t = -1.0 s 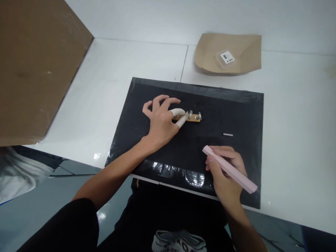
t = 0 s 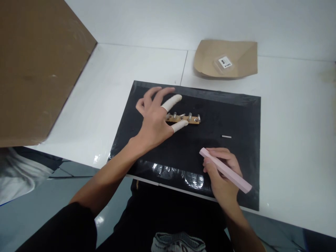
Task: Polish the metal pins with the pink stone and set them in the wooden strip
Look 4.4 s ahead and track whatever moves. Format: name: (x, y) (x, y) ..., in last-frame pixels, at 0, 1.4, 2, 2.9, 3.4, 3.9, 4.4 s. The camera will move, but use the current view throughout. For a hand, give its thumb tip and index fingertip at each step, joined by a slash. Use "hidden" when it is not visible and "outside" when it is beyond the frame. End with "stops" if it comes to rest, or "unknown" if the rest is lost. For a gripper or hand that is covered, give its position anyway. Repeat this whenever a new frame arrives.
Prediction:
pink polishing stone: (226, 170) (219, 171) (218, 171) (217, 174) (218, 176) stops
left hand: (184, 119)/(182, 100) (179, 121)/(179, 119) (189, 139)/(191, 92) (103, 163)/(183, 102) (110, 151)/(192, 103) unknown
right hand: (206, 157)/(208, 155) (202, 159)/(203, 157) (201, 160)/(203, 158) (199, 162)/(199, 159) (199, 162)/(199, 159) stops

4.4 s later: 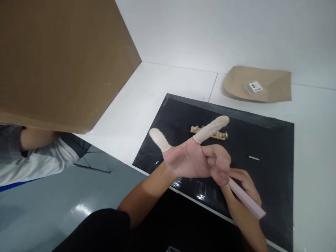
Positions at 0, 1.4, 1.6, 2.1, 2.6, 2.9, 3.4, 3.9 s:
pink polishing stone: (245, 197) (235, 191) stops

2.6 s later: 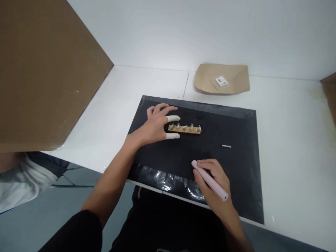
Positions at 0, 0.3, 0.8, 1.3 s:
left hand: (177, 136)/(179, 121) (171, 133)/(172, 124) (171, 131)/(174, 127) (172, 129)/(174, 128)

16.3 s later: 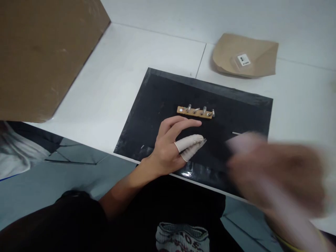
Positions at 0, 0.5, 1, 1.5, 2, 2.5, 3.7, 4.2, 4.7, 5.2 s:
pink polishing stone: hidden hidden (260, 195) (225, 171) (220, 171) (218, 171) (214, 171) stops
small metal pin: (204, 141) (207, 143) (187, 123) (184, 109) (182, 109) stops
left hand: (201, 142)/(203, 140) (206, 147)/(209, 146) (186, 125)/(188, 124) (181, 111)/(182, 111) (180, 110)/(181, 110) (180, 111)/(180, 110) (181, 117)/(184, 105) (184, 118)/(187, 101) (187, 118)/(186, 110) (187, 113)/(184, 113)

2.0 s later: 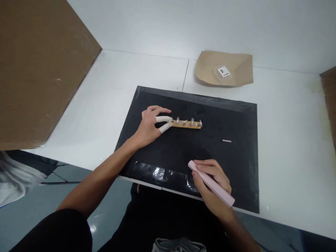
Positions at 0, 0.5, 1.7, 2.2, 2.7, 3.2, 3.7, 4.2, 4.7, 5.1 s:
left hand: (170, 123)/(171, 123) (171, 123)/(171, 122) (172, 129)/(173, 118) (174, 131)/(175, 114) (178, 130)/(176, 122) (177, 125)/(175, 125) (176, 124)/(176, 126) (176, 123)/(177, 125) (175, 122)/(175, 124) (176, 121)/(176, 123)

